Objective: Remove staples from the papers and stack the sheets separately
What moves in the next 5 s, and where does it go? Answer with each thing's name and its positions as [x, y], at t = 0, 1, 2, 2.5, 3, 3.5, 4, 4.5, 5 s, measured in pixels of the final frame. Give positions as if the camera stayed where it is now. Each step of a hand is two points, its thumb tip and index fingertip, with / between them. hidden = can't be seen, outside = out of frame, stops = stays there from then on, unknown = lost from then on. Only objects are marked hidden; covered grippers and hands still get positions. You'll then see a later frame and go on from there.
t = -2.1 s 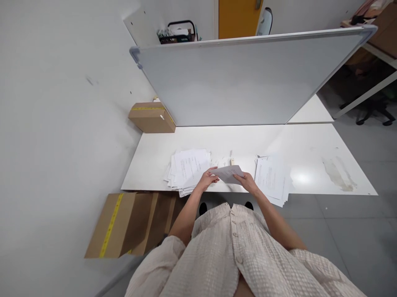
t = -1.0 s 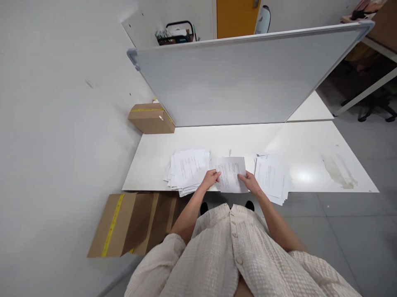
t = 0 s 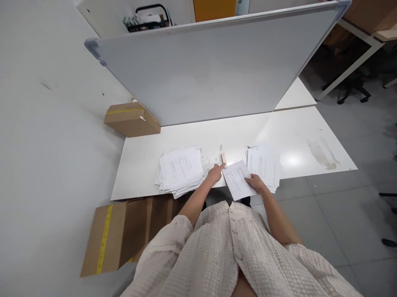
printed white paper sheets: [239, 180] [242, 177] [264, 167] stops
printed white paper sheets: hidden hidden [182, 167] [183, 171] [211, 174] [221, 172] [219, 173] [208, 176] [216, 172]
left hand: [219, 172]/[224, 164] [219, 173]/[224, 164] [193, 186]/[191, 177] [185, 182]/[187, 180] [203, 190]/[203, 185] [191, 182]/[194, 183] [186, 177]/[185, 183] [216, 193]/[216, 190] [204, 174]/[205, 171]
right hand: [245, 179]/[245, 179] [250, 177]/[250, 177] [219, 177]/[218, 172] [211, 181]/[210, 178] [215, 174]/[214, 174] [224, 173]/[223, 173] [222, 174]/[220, 172] [213, 174]/[211, 175] [224, 176]/[222, 173]

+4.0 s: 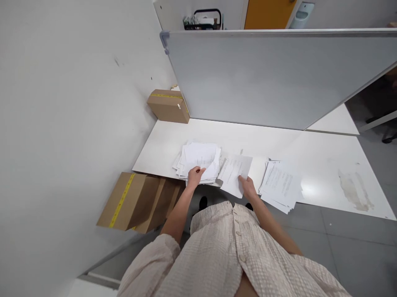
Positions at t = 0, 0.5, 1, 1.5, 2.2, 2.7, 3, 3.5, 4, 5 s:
printed white paper sheets: [236, 175] [226, 174] [235, 172] [242, 177] [245, 174] [249, 176] [249, 177] [241, 176] [258, 191] [254, 187]
left hand: [205, 169]/[203, 174] [231, 191]/[232, 189] [224, 170]/[225, 168] [230, 173]/[232, 171] [232, 169]/[233, 171] [230, 170]/[227, 164] [230, 173]/[233, 168] [231, 172]/[234, 173] [233, 173]/[238, 168] [235, 174]/[242, 170]
right hand: [239, 176]/[237, 174] [232, 173]/[229, 174] [242, 178]/[240, 175] [247, 178]/[246, 176] [249, 176]/[247, 174] [258, 177]/[254, 176] [255, 178]/[252, 178] [252, 179]/[250, 180] [265, 195]/[264, 197] [260, 190]/[260, 190]

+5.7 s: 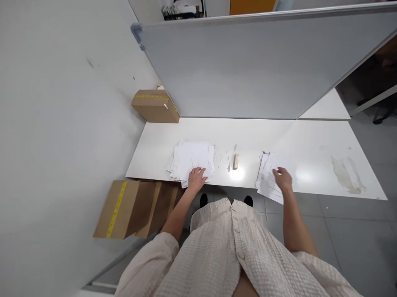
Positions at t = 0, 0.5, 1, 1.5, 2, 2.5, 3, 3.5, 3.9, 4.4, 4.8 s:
printed white paper sheets: [194, 158] [194, 160] [214, 168] [227, 172] [224, 174] [215, 172] [222, 173] [235, 171] [234, 173] [237, 173] [240, 170]
left hand: [206, 177]/[205, 169] [202, 172]/[203, 173] [214, 185]/[215, 187] [200, 174]/[198, 168] [194, 172]/[194, 175] [206, 180]/[208, 180] [214, 183]/[214, 177] [219, 170]/[221, 171] [223, 172]/[226, 169] [224, 171]/[227, 170] [225, 169]/[228, 169]
right hand: [273, 170]/[277, 168] [221, 176]/[220, 175] [220, 169]/[218, 172] [234, 172]/[233, 171] [231, 173]/[230, 172] [224, 168]/[221, 170] [227, 171]/[225, 171] [243, 173]/[241, 172] [242, 175]/[240, 173] [243, 174]/[242, 174] [251, 173]/[251, 167]

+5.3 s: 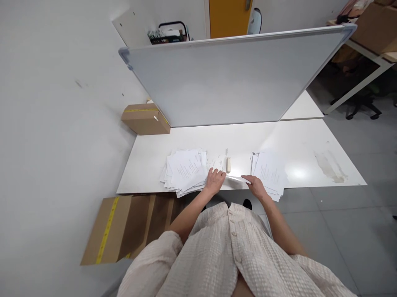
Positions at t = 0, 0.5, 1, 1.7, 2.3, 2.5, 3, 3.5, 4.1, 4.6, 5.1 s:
printed white paper sheets: [235, 178] [231, 180] [237, 181] [245, 184] [246, 183] [246, 183] [250, 182] [269, 175] stops
printed white paper sheets: hidden hidden hidden hidden hidden hidden hidden [186, 166] [184, 171] [214, 174] [217, 175]
left hand: [221, 176]/[224, 176] [217, 177]/[218, 177] [219, 173]/[221, 175] [222, 175]/[227, 168] [226, 175]/[230, 168] [226, 175]/[231, 168] [224, 176]/[231, 168] [197, 179]/[194, 173] [188, 179]/[191, 177] [198, 187]/[197, 183] [192, 182]/[193, 185]
right hand: [247, 183]/[240, 177] [246, 184]/[243, 180] [248, 188]/[247, 190] [251, 193]/[253, 193] [251, 192]/[253, 193] [250, 191]/[252, 191] [256, 191]/[258, 191] [274, 186]/[274, 191] [214, 176]/[213, 182] [220, 177]/[219, 177] [223, 177]/[222, 177]

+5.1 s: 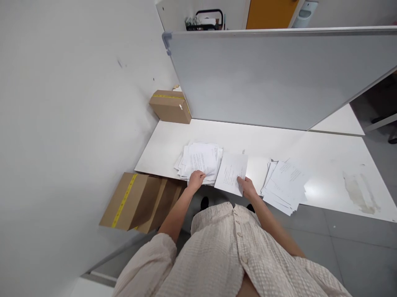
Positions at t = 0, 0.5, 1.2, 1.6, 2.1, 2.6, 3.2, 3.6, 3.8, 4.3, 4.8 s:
printed white paper sheets: [231, 173] [230, 174] [231, 175] [236, 171] [241, 175] [242, 175] [247, 175] [246, 176] [242, 178] [245, 178] [258, 193]
left hand: [205, 175]/[205, 178] [202, 170]/[202, 172] [218, 175]/[216, 173] [227, 172]/[228, 168] [232, 172]/[232, 171] [232, 172]/[232, 170] [230, 172]/[233, 160] [234, 173]/[238, 173] [233, 175]/[236, 173] [235, 171]/[235, 172] [236, 174]/[240, 171]
right hand: [238, 177]/[236, 176] [237, 177]/[236, 174] [237, 178]/[235, 176] [246, 178]/[243, 175] [250, 177]/[249, 175] [250, 176]/[248, 175] [256, 176]/[252, 174] [257, 179]/[255, 179] [255, 182]/[253, 182] [257, 180]/[255, 180] [267, 198]/[265, 199]

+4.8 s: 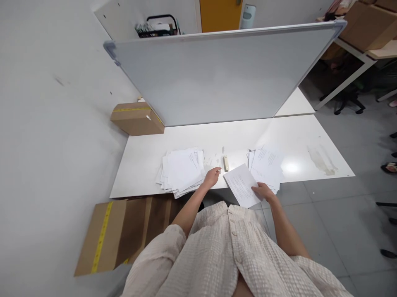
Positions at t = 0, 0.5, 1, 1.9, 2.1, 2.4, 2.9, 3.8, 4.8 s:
printed white paper sheets: [243, 185] [241, 181] [242, 180] [263, 170] stops
printed white paper sheets: hidden hidden hidden [181, 166] [182, 168] [181, 169] [214, 172] [218, 173] [213, 175]
left hand: [220, 172]/[222, 169] [222, 173]/[227, 167] [220, 173]/[227, 167] [193, 184]/[193, 179] [190, 182]/[193, 182] [187, 181]/[189, 181] [198, 183]/[197, 180] [188, 177]/[188, 180] [200, 179]/[197, 177]
right hand: [252, 187]/[251, 188] [248, 185]/[247, 187] [249, 185]/[249, 185] [246, 174]/[248, 170] [225, 178]/[224, 174] [213, 178]/[213, 179] [218, 172]/[218, 173] [223, 174]/[223, 174] [219, 176]/[218, 173]

